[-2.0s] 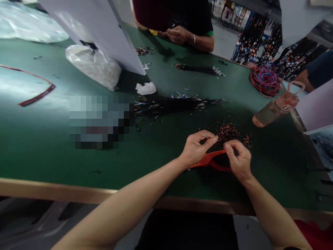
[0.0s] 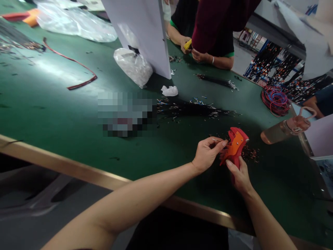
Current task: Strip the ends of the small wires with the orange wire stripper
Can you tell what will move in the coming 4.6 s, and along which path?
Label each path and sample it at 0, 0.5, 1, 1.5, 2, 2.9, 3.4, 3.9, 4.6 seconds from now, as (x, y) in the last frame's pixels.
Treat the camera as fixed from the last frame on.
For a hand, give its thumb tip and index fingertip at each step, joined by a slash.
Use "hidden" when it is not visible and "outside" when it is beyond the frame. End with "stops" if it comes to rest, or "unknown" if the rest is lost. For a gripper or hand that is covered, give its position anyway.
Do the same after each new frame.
orange and red wire stripper: (235, 149) (238, 149) (239, 150) (240, 150) (247, 149) (234, 153) (233, 154) (233, 155) (238, 151)
small black wire: (224, 143) (223, 145) (224, 146) (224, 145) (228, 149) (221, 132) (221, 135) (220, 134) (217, 128)
left hand: (229, 142)/(225, 144) (230, 144)/(228, 147) (232, 146)/(229, 149) (231, 145)/(229, 149) (233, 151)/(230, 154) (223, 129)/(219, 131) (224, 133)/(218, 135) (225, 133)/(218, 135) (220, 126)/(215, 129)
right hand: (226, 161)/(224, 152) (226, 162)/(224, 155) (228, 158)/(225, 162) (231, 157)/(230, 166) (240, 157)/(233, 153) (229, 167)/(221, 155) (227, 168)/(221, 162) (225, 167)/(224, 172) (230, 165)/(226, 157)

